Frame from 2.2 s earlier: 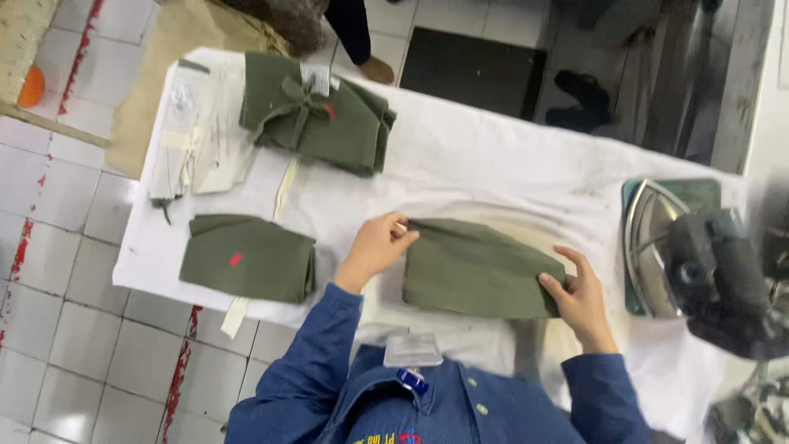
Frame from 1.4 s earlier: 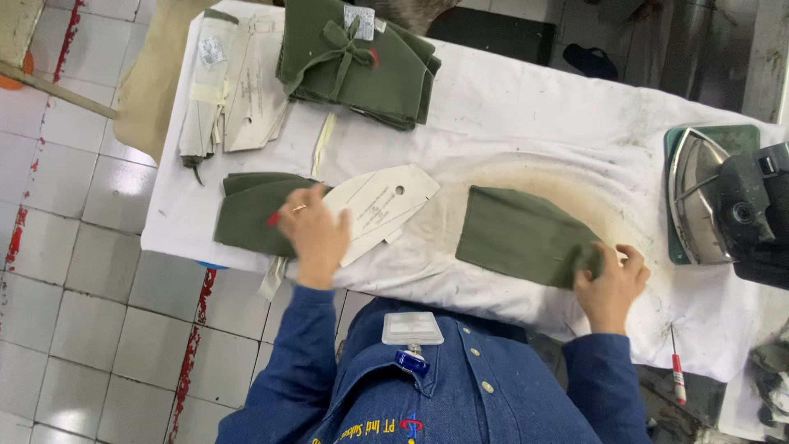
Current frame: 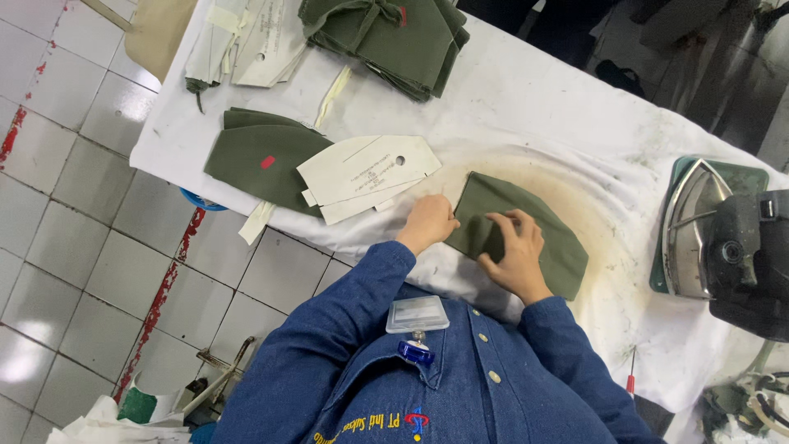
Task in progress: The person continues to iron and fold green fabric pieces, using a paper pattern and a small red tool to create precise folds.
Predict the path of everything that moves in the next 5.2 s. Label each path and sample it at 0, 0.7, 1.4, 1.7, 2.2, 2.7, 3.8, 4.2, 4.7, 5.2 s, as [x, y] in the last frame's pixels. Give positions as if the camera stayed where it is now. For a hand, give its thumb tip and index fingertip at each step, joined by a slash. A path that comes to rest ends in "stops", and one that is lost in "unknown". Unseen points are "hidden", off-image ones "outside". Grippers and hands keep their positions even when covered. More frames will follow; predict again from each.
white paper pattern: [367, 176] [367, 176] [367, 176] [367, 176] [367, 176] [367, 176] [457, 215] [518, 236] stops
left hand: [458, 228]/[449, 231] [456, 225]/[449, 226] [457, 226]/[447, 225] [457, 225]/[448, 226] [456, 225]/[449, 227] [456, 225]/[448, 226] [448, 192]/[467, 188] [457, 236]/[450, 204] [463, 239]/[454, 213] [460, 239]/[450, 215]
right hand: [484, 263]/[490, 219] [587, 316]/[583, 304] [571, 308]/[575, 286] [580, 309]/[580, 277] [564, 306]/[570, 294] [563, 302]/[565, 296] [533, 271]/[572, 239] [564, 285]/[590, 257] [605, 321]/[632, 309] [623, 372]/[618, 361]

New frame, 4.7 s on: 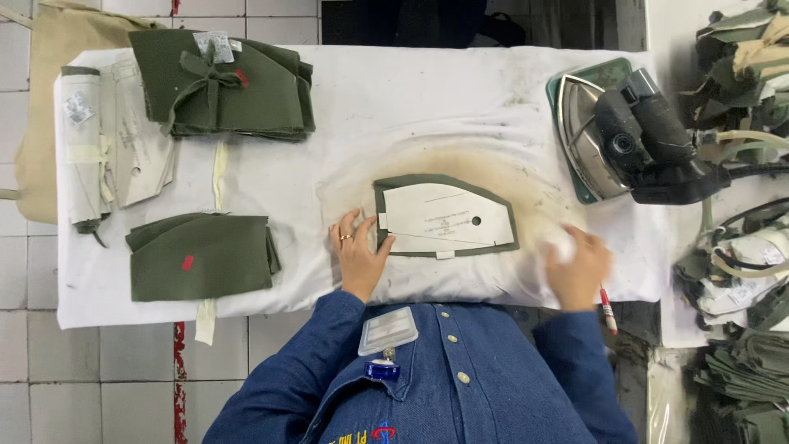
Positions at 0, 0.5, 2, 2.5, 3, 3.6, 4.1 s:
small red-handled awl: [605, 305] [597, 287] [519, 227] [517, 230] [512, 230] [502, 261] hidden
left hand: [395, 244]/[375, 226] [393, 245]/[374, 228] [393, 244]/[380, 221] [392, 245]/[377, 222] [411, 232]/[416, 213] [483, 246]/[441, 193] [476, 247]/[442, 194]
right hand: [551, 254]/[567, 233] [590, 290]/[584, 282] [504, 243]/[510, 221] [503, 246]/[508, 222] [501, 243]/[503, 221] [505, 276]/[501, 264] [480, 256]/[478, 263]

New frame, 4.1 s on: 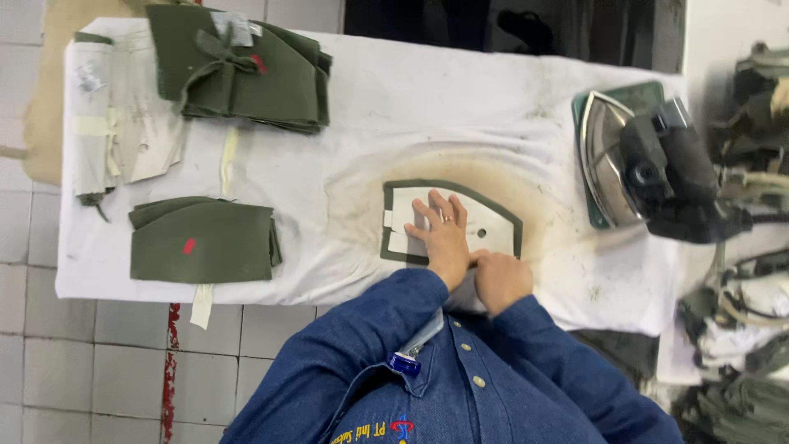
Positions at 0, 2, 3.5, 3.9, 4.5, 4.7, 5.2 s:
left hand: [483, 261]/[453, 204] [441, 229]/[432, 196] [472, 251]/[462, 218] [475, 242]/[481, 212] [466, 258]/[477, 224] [460, 272]/[476, 224] [466, 231]/[471, 223]
right hand: [485, 270]/[483, 276] [419, 239]/[420, 232] [395, 262]/[398, 269] [450, 249]/[439, 226] [630, 307]/[629, 307] [631, 306]/[638, 301] [501, 219]/[504, 207]

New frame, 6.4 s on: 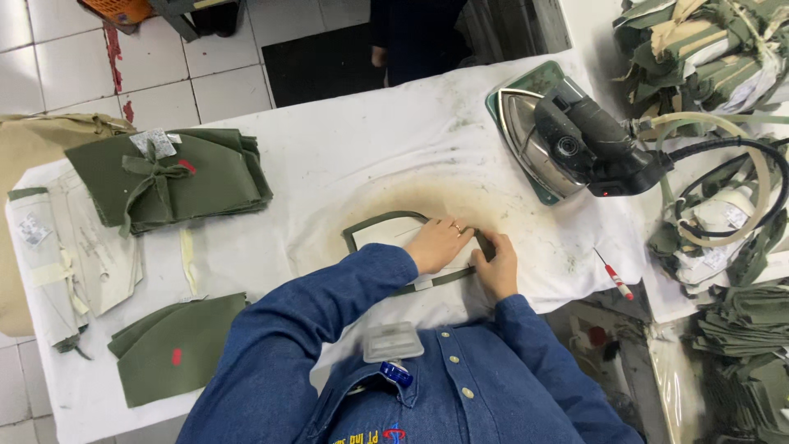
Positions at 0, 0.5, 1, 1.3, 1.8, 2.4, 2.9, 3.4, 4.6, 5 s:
black and steel steam iron: [574, 142] [574, 142] [574, 142] [564, 142] [529, 259] [517, 254] [517, 257] [516, 265] [488, 235] [483, 232]
left hand: [458, 251]/[469, 238] [457, 251]/[473, 238] [446, 256]/[473, 239] [449, 254]/[472, 238] [456, 249]/[462, 242] [418, 296]/[416, 266] [418, 297]/[417, 267] [420, 296]/[420, 268] [429, 246]/[434, 237] [414, 228]/[409, 212]
right hand: [477, 256]/[486, 238] [465, 267]/[463, 249] [600, 123]/[609, 104] [549, 133]/[593, 135] [508, 247]/[551, 258] [510, 245]/[540, 240] [513, 254]/[539, 236] [513, 265]/[540, 250] [491, 231]/[505, 214] [484, 230]/[496, 212]

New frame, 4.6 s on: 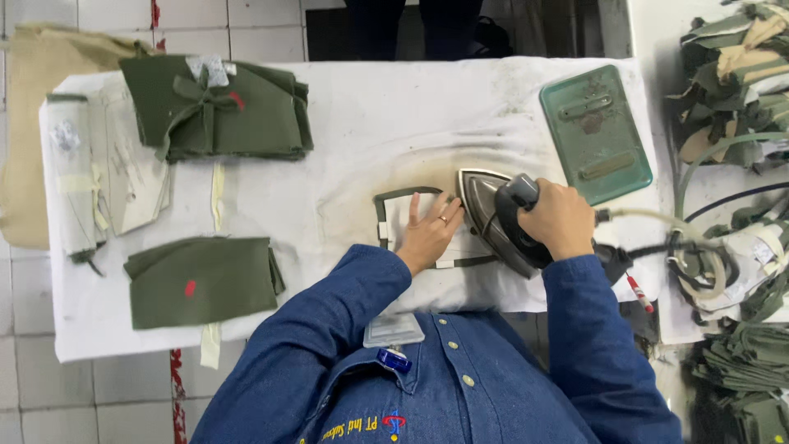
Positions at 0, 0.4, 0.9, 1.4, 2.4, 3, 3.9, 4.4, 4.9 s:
black and steel steam iron: [515, 224] [512, 220] [493, 203] [478, 194] [440, 188] [443, 189] [446, 200] [444, 203] [568, 173]
left hand: [457, 224]/[463, 216] [442, 204]/[441, 188] [426, 212]/[430, 209] [420, 217]/[424, 212] [332, 272]/[325, 256] [325, 298]/[323, 284] [337, 293]/[338, 278] [347, 274]/[348, 259] [388, 263]/[392, 248]
right hand: [525, 217]/[541, 203] [519, 215]/[534, 199] [495, 195]/[508, 178] [476, 189]/[490, 166] [424, 198]/[428, 172] [432, 202]/[429, 177] [435, 212]/[436, 191] [436, 209]/[438, 192] [564, 155]/[577, 143]

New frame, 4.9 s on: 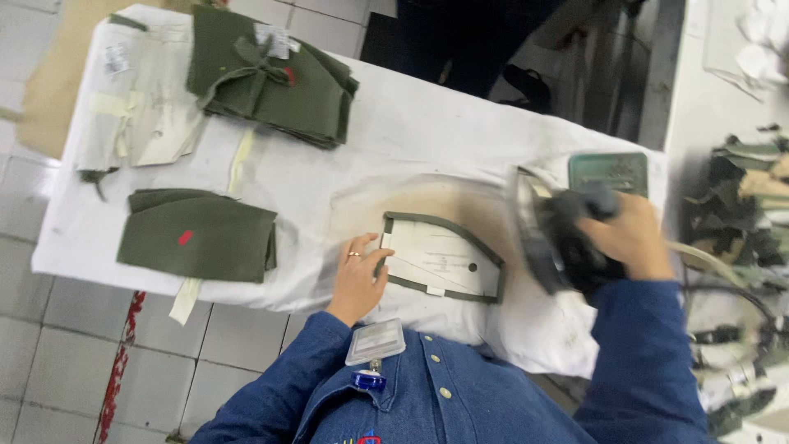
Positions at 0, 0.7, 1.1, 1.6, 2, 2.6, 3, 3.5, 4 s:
green fabric piece with red sticker: [440, 258] [440, 258] [437, 256] [480, 269] [440, 267] [196, 262] [183, 242] [171, 246] [171, 246]
white paper pattern: [439, 259] [439, 259] [435, 258] [395, 265] [359, 253] stops
black and steel steam iron: [573, 237] [625, 209] [625, 209] [625, 209] [625, 209] [625, 209] [625, 209] [625, 209] hidden
left hand: [383, 272]/[391, 259] [388, 261]/[376, 264] [394, 264]/[380, 268] [359, 270]/[352, 262] [391, 285]/[380, 282] [126, 265]/[105, 253] [120, 244]/[107, 235] [98, 252]/[96, 282] [197, 295]/[198, 300]
right hand: [579, 220]/[593, 212] [561, 248]/[572, 240] [500, 270]/[504, 263] [439, 273]/[447, 237] [488, 235]/[485, 223] [272, 231]/[269, 224] [252, 218]/[252, 211] [255, 208]/[263, 199] [212, 174]/[210, 172]

